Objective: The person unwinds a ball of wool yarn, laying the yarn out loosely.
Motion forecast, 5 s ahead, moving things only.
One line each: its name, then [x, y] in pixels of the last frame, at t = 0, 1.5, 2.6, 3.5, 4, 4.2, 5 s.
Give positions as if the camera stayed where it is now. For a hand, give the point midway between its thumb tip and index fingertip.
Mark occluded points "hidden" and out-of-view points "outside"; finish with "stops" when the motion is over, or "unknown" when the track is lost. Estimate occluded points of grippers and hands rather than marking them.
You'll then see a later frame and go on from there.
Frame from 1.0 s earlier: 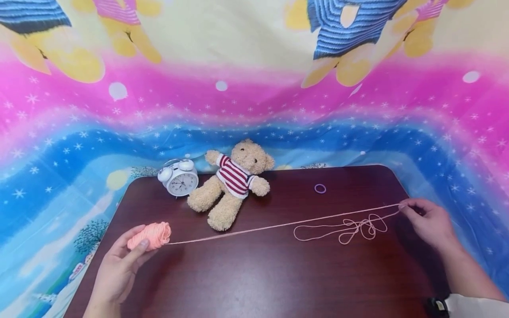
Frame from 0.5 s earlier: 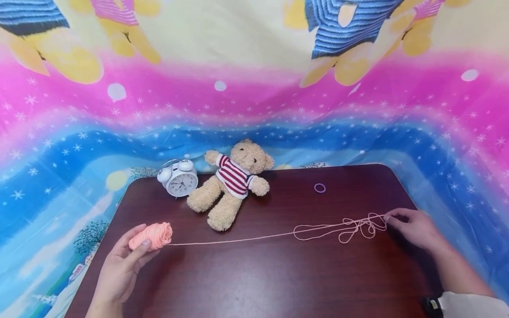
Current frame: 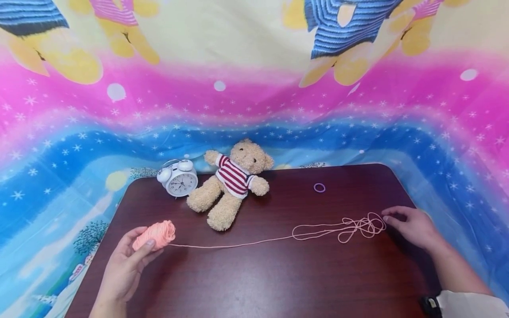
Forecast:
ball of peach wool yarn: [155, 235] [183, 234] [204, 225] [206, 224] [207, 228] [207, 228] [195, 231]
left hand: [148, 234] [183, 228] [202, 220] [205, 220] [204, 221] [204, 223] [191, 230]
right hand: [378, 214] [295, 219] [232, 238] [226, 247] [238, 244] [242, 242] [274, 234]

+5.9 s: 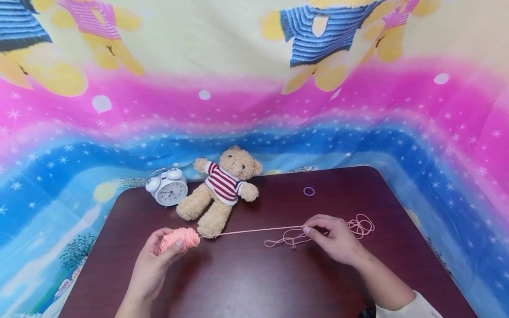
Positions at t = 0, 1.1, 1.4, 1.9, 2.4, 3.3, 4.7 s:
ball of peach wool yarn: [181, 238] [176, 234] [171, 236] [163, 239] [155, 237] [164, 235] [188, 232]
left hand: [175, 236] [171, 231] [166, 233] [158, 236] [148, 235] [157, 231] [182, 228]
right hand: [299, 229] [343, 211] [353, 209] [367, 206] [384, 206] [348, 216] [277, 226]

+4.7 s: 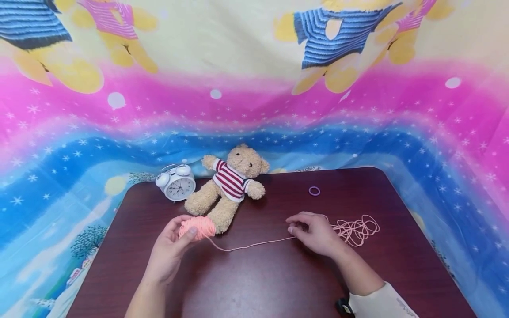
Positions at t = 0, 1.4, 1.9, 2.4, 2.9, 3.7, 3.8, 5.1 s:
ball of peach wool yarn: [197, 228] [214, 227] [208, 228] [205, 230] [200, 229] [193, 229] [192, 229] [182, 229]
left hand: [191, 223] [209, 223] [203, 223] [200, 225] [194, 225] [187, 224] [187, 224] [177, 224]
right hand: [283, 225] [219, 247] [225, 246] [240, 237] [256, 229] [284, 221] [288, 220] [347, 208]

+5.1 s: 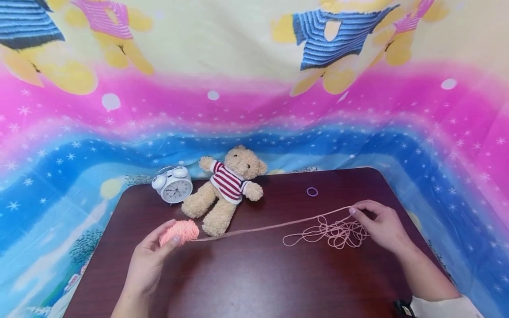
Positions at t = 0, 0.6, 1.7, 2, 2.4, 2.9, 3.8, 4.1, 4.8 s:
ball of peach wool yarn: [180, 232] [174, 234] [171, 234] [173, 234] [179, 233] [186, 231] [199, 229] [201, 229] [209, 228]
left hand: [174, 228] [168, 229] [165, 229] [167, 229] [172, 228] [181, 227] [194, 224] [196, 224] [204, 223]
right hand: [346, 209] [372, 205] [363, 218] [359, 218] [343, 216] [314, 218] [256, 234] [240, 238] [216, 242]

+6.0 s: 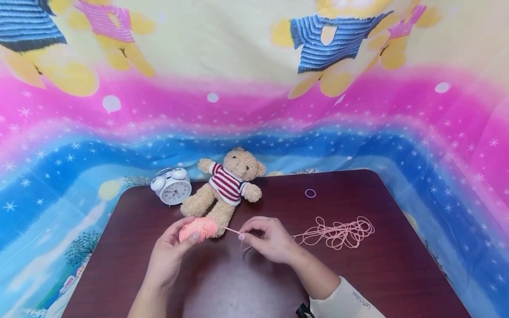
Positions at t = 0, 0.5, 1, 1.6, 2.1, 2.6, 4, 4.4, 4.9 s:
ball of peach wool yarn: [198, 230] [195, 231] [191, 231] [183, 232] [178, 233] [172, 234] [153, 238] [158, 237] [164, 237]
left hand: [193, 225] [190, 225] [186, 226] [178, 228] [172, 228] [167, 229] [147, 234] [152, 233] [158, 233]
right hand: [235, 236] [254, 225] [276, 219] [301, 217] [326, 211] [344, 213] [372, 211] [354, 219] [347, 217]

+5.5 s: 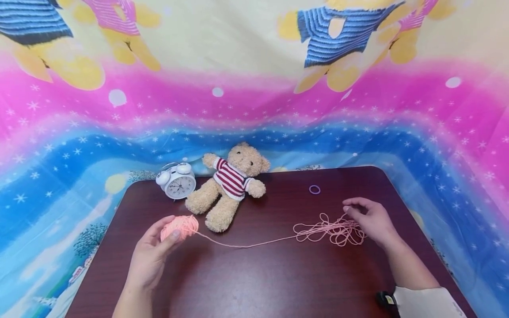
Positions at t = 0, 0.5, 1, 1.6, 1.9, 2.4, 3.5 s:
ball of peach wool yarn: [180, 228] [196, 230] [216, 230] [232, 231] [235, 231] [229, 231] [215, 230]
left hand: [174, 224] [191, 225] [211, 226] [228, 228] [230, 227] [225, 227] [208, 227]
right hand: [339, 205] [311, 212] [283, 223] [248, 241] [242, 247] [249, 241] [285, 220]

